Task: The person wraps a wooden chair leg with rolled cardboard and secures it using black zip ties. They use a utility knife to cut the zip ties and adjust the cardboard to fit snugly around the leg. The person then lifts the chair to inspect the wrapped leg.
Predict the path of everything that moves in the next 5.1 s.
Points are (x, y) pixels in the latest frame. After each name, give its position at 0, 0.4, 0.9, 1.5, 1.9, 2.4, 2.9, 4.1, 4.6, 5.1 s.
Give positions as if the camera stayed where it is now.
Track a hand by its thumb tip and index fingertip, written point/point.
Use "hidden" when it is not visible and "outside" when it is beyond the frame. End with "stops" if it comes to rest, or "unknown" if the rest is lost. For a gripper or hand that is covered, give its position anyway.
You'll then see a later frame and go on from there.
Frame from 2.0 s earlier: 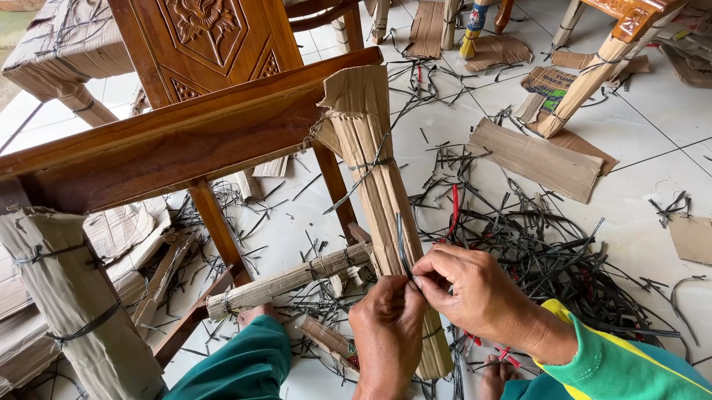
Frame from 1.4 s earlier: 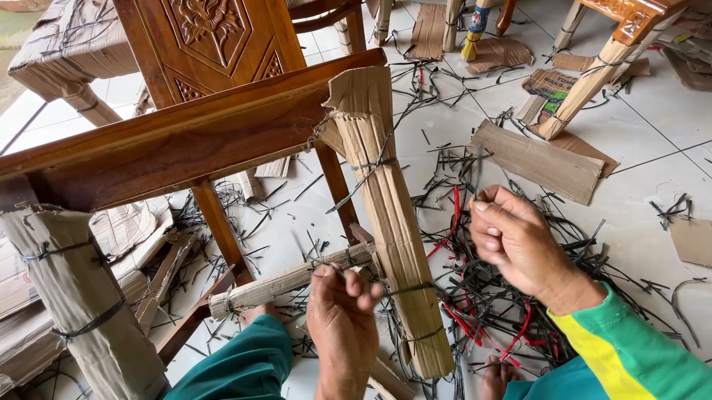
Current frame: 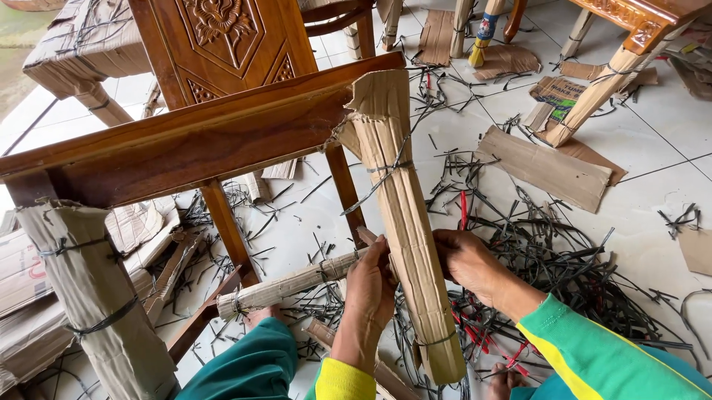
black plastic tie strip: (392, 270) (392, 270) (392, 266) (388, 276) (383, 286) (427, 291) (422, 284) (425, 285) (422, 283) (417, 272)
left hand: (387, 240)/(392, 237) (378, 238)/(376, 239) (381, 252)/(390, 269) (372, 257)/(378, 273) (390, 282)/(394, 287) (403, 281)/(402, 304) (412, 283)/(397, 304) (405, 294)/(405, 299) (409, 291)/(403, 295) (400, 291)/(407, 276)
right hand: (422, 241)/(409, 246) (423, 241)/(410, 249) (416, 245)/(405, 256) (418, 253)/(408, 265) (444, 255)/(438, 267) (408, 341)/(404, 346) (443, 285)/(438, 286) (445, 281)/(445, 282) (432, 284)/(436, 284) (428, 273)/(406, 260)

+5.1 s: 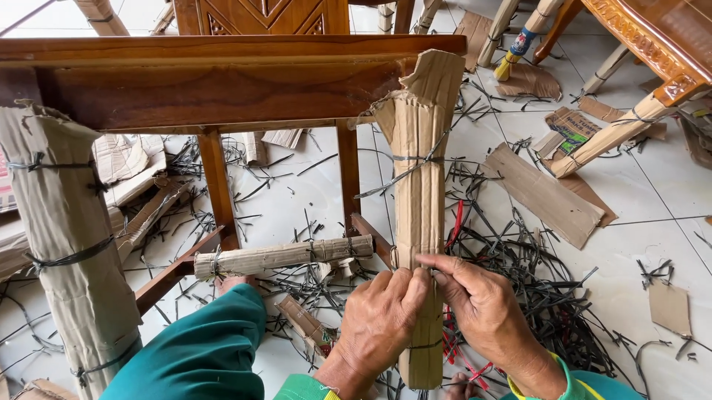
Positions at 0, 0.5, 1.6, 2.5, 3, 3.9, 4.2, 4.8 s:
black plastic tie strip: (429, 272) (435, 280) (434, 268) (437, 271) (434, 277) (411, 269) (414, 269) (405, 271)
left hand: (406, 287)/(418, 274) (433, 286)/(432, 291) (413, 278)/(422, 274) (428, 275)/(425, 271) (422, 279)/(409, 280) (388, 266)/(387, 270) (389, 260)/(391, 264) (395, 257)/(389, 277)
right hand: (441, 276)/(421, 257) (450, 279)/(447, 280) (443, 278)/(437, 257) (453, 267)/(450, 267) (448, 285)/(446, 283) (427, 280)/(426, 287) (435, 285)/(432, 294) (422, 279)/(420, 283)

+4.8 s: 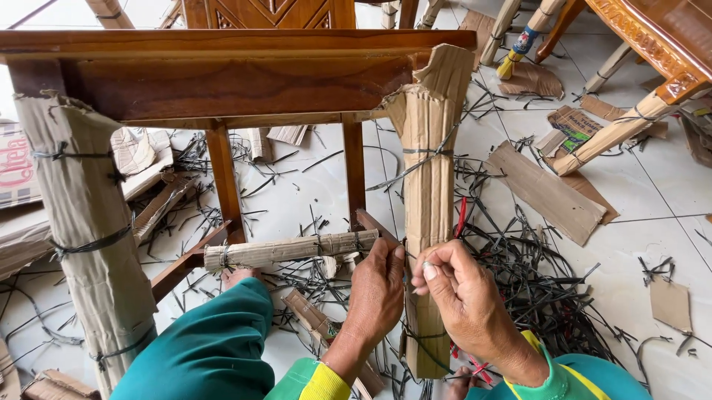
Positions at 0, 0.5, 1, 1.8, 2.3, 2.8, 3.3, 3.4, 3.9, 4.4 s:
left hand: (401, 248)/(395, 268) (401, 249)/(396, 268) (400, 248)/(397, 267) (411, 256)/(400, 272) (403, 249)/(396, 268) (382, 254)/(380, 264) (381, 248)/(392, 266) (376, 244)/(389, 264) (387, 248)/(384, 256) (409, 260)/(409, 275)
right hand: (430, 268)/(427, 272) (425, 277)/(434, 272) (442, 274)/(445, 271) (397, 269)/(396, 286) (415, 280)/(411, 287) (431, 268)/(429, 283) (441, 274)/(436, 285) (440, 272)/(437, 289) (436, 269)/(436, 287) (446, 276)/(439, 284)

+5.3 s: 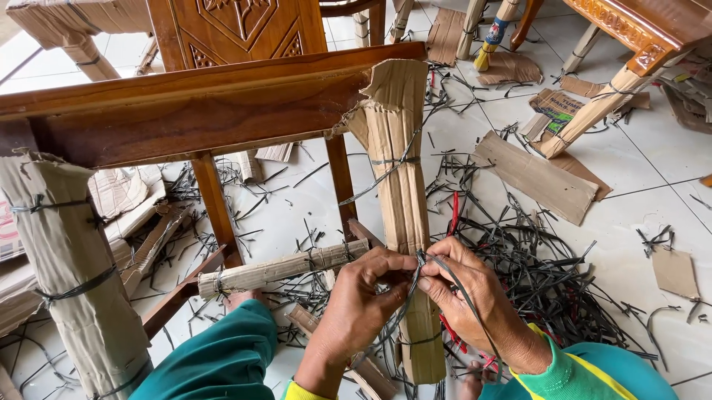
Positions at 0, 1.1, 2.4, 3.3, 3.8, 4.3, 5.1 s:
black plastic tie strip: (422, 261) (433, 264) (409, 274) stops
left hand: (409, 285)/(420, 267) (411, 271)/(417, 268) (404, 283)/(385, 248) (401, 278)/(400, 267) (405, 281)/(403, 276) (409, 278)/(399, 277) (395, 283)/(398, 283)
right hand: (422, 278)/(425, 276) (455, 266)/(457, 259) (423, 277)/(406, 270) (419, 274)/(409, 277) (414, 268)/(415, 277) (414, 271)/(417, 278) (415, 271)/(417, 272)

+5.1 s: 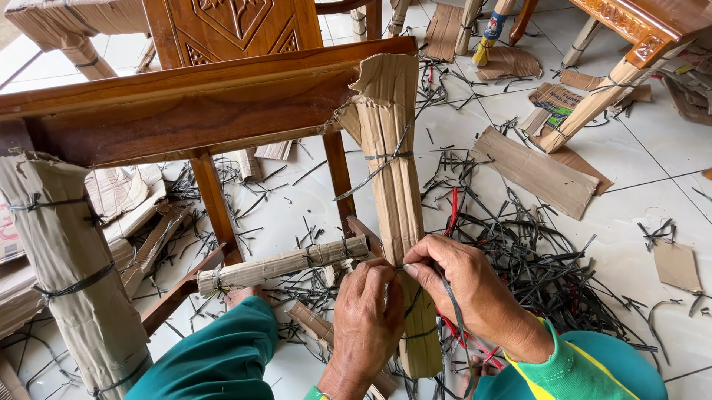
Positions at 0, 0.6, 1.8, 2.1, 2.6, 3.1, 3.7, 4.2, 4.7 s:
black plastic tie strip: (400, 268) (397, 266) (399, 266) (401, 267) (419, 290) (399, 288) (397, 283) (395, 279) (393, 278)
red utility knife: (451, 324) (451, 324) (451, 324) (451, 324) (451, 324) (451, 324) (451, 324) (443, 307) (459, 302)
left hand: (390, 279)/(393, 279) (372, 278)/(382, 278) (393, 279)/(381, 287) (385, 277)/(379, 291) (418, 270)/(388, 261) (391, 282)/(386, 277) (389, 279)/(387, 285) (390, 284)/(389, 287) (387, 281)/(376, 293)
right hand: (410, 267)/(412, 268) (415, 262)/(423, 269) (415, 263)/(421, 270) (424, 258)/(427, 270) (412, 308)/(404, 298) (384, 366)/(387, 376) (438, 383)/(432, 385) (452, 322)/(455, 314) (486, 311)/(487, 318)

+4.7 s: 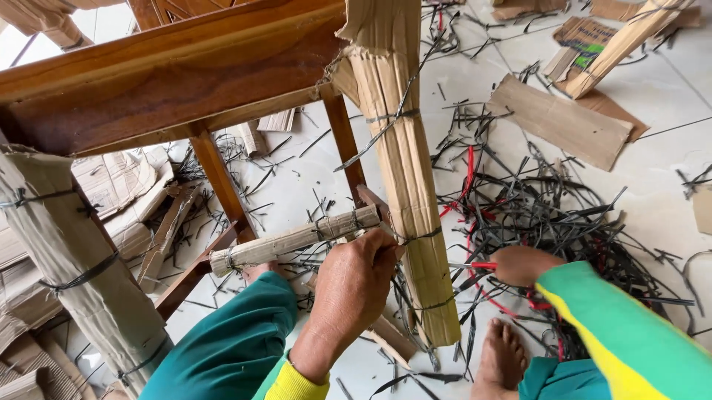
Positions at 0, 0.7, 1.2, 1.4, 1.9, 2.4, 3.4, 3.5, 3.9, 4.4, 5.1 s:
black plastic tie strip: (403, 247) (405, 248) (406, 248) (408, 251) (356, 281) (317, 230) (361, 214) (364, 210) (413, 213) (499, 261) (440, 176)
red utility knife: (475, 266) (456, 269) (437, 268) (433, 267) (387, 348) (385, 345) (351, 390) stops
left hand: (397, 249)/(385, 262) (393, 253)/(393, 270) (396, 253)/(389, 274) (398, 256)/(393, 277) (344, 232)/(343, 252) (326, 227)/(325, 230) (310, 214)/(308, 199) (301, 212)/(297, 197) (345, 232)/(354, 231) (389, 236)/(386, 235) (355, 184)/(371, 191)
right hand: (504, 272)/(506, 278) (466, 300)/(470, 304) (444, 300)/(465, 307) (437, 294)/(451, 301) (399, 375)/(406, 365) (388, 343)/(388, 347) (440, 237)/(425, 242) (443, 232)/(447, 256) (482, 248)/(462, 242) (570, 164)/(555, 189) (455, 174)/(451, 184)

